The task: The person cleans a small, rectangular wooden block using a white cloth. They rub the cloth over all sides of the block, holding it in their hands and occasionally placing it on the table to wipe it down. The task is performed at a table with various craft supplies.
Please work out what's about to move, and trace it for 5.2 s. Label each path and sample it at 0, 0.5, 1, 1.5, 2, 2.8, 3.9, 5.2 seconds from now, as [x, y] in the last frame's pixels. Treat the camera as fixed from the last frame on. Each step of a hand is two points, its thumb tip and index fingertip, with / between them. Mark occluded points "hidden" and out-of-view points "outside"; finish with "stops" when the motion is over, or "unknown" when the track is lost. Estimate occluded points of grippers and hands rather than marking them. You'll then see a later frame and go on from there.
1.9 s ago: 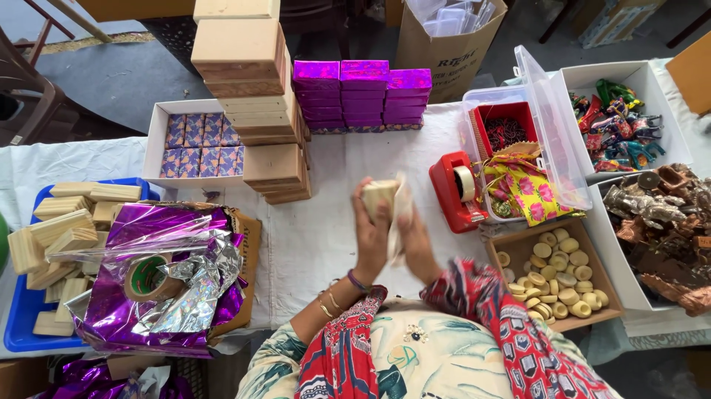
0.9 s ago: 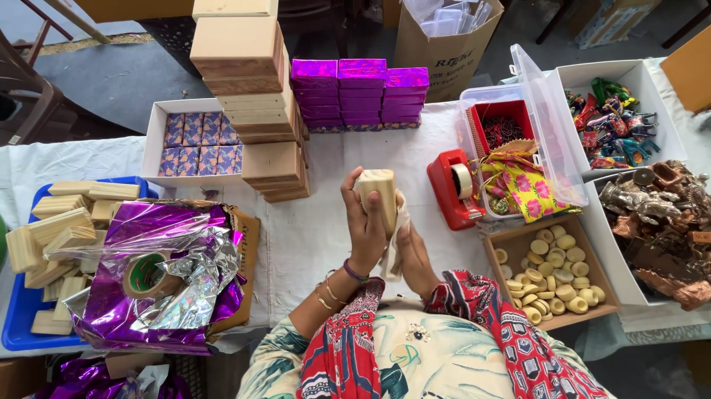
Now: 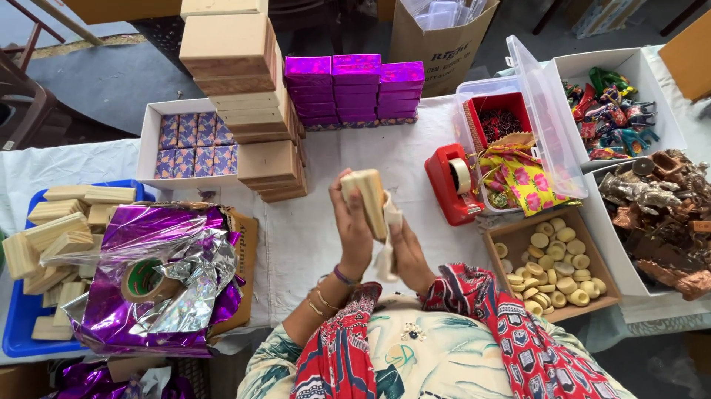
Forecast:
small rectangular wooden block: [367, 199] [391, 209] [392, 233] [402, 243] [401, 240] [394, 231] [361, 211] [393, 227]
white cloth: [390, 233] [388, 237] [398, 227] [408, 218] [403, 214] [395, 192] [370, 223] [388, 175]
left hand: [357, 196]/[358, 174] [374, 203]/[389, 198] [366, 215]/[399, 212] [370, 219]/[401, 216] [366, 217]/[400, 205] [362, 216]/[386, 200] [350, 203]/[365, 194] [381, 213]/[386, 203]
right hand: [398, 222]/[388, 202] [399, 250]/[375, 236] [403, 251]/[381, 235] [404, 225]/[390, 216] [404, 207]/[391, 200] [398, 199]/[383, 187] [371, 232]/[365, 199] [396, 181]/[401, 149]

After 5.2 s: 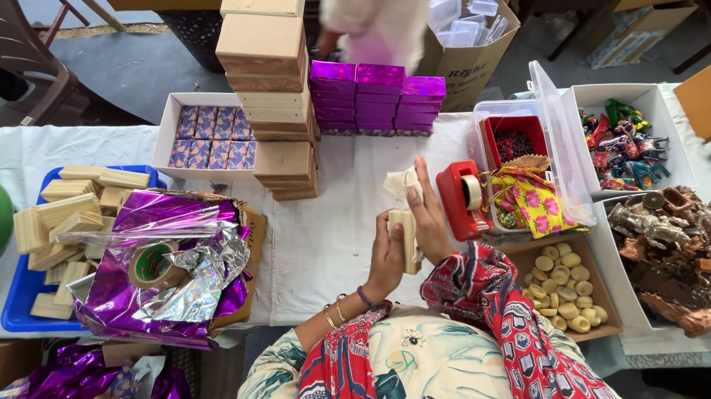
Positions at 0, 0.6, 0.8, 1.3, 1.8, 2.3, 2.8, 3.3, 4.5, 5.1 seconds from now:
small rectangular wooden block: [404, 237] [394, 218] [409, 220] [384, 235] [396, 232] [393, 228] [393, 228] [388, 211] [421, 238] [410, 240]
white cloth: [404, 185] [412, 232] [420, 215] [408, 201] [421, 188] [405, 189] [403, 201] [405, 201] [429, 188] [413, 196]
left hand: [394, 222]/[399, 213] [389, 222]/[388, 202] [410, 230]/[397, 208] [406, 241]/[404, 222] [406, 242]/[397, 212] [401, 240]/[388, 208] [401, 234]/[387, 212] [383, 212]/[378, 185] [414, 212]/[415, 194] [395, 216]/[406, 205]
right hand: [412, 192]/[419, 161] [429, 205]/[404, 186] [438, 205]/[411, 208] [384, 233]/[379, 207] [408, 211]/[398, 182] [403, 190]/[390, 174] [411, 192]/[397, 195] [408, 195]/[411, 166] [427, 185]/[433, 157] [409, 217]/[426, 180]

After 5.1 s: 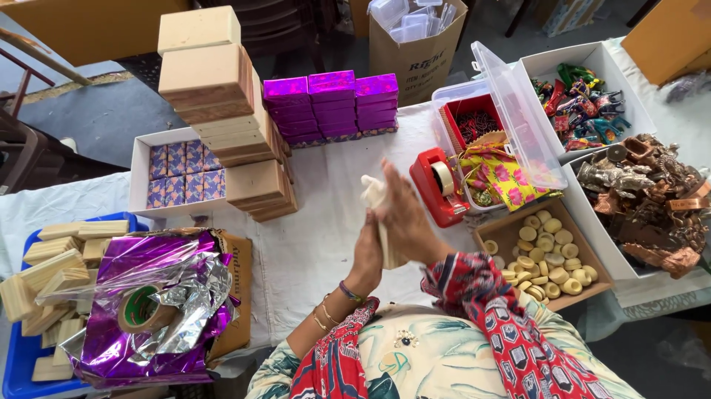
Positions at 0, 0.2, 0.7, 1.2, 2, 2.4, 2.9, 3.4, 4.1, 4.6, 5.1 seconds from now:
small rectangular wooden block: [389, 238] [373, 222] hidden hidden [391, 250] [356, 218] [348, 213] [359, 217] [376, 219] [361, 210] [366, 208]
white cloth: [375, 195] [359, 220] [374, 202] [379, 197] [388, 226] [363, 213] [363, 229] [372, 222] [385, 206] [367, 226] [368, 240]
left hand: [369, 218]/[380, 204] [370, 228]/[371, 207] [351, 229]/[377, 216] [342, 228]/[372, 211] [372, 235]/[399, 240] [360, 212]/[361, 201] [343, 215]/[347, 200] [353, 212]/[360, 198] [369, 223]/[361, 192] [341, 206]/[366, 197] [334, 208]/[360, 188]
right hand: [376, 216]/[384, 177] [360, 258]/[343, 230] [360, 251]/[344, 223] [355, 251]/[339, 230] [407, 209]/[395, 218] [379, 228]/[373, 195] [368, 235]/[368, 199] [370, 218]/[378, 180] [391, 192]/[385, 169] [359, 246]/[361, 232] [369, 231]/[358, 197]

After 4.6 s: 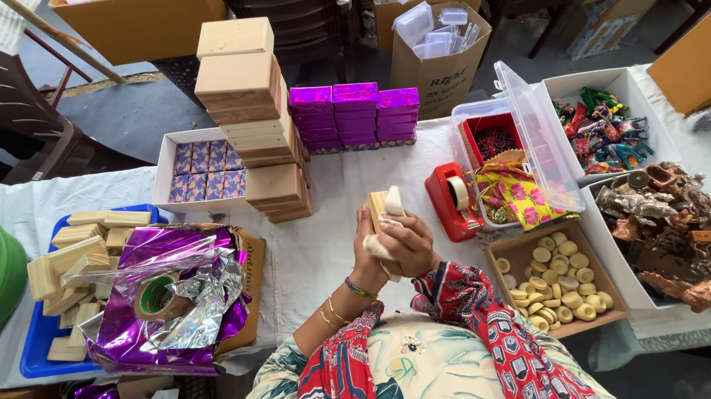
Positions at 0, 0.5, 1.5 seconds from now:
small rectangular wooden block: [380, 214] [385, 213] [412, 253]
white cloth: [387, 228] [386, 243] [416, 218]
left hand: [360, 208]/[385, 202] [354, 210]/[380, 192] [429, 264]/[414, 231]
right hand: [376, 248]/[380, 234] [388, 235]/[379, 200] [410, 192]/[406, 181]

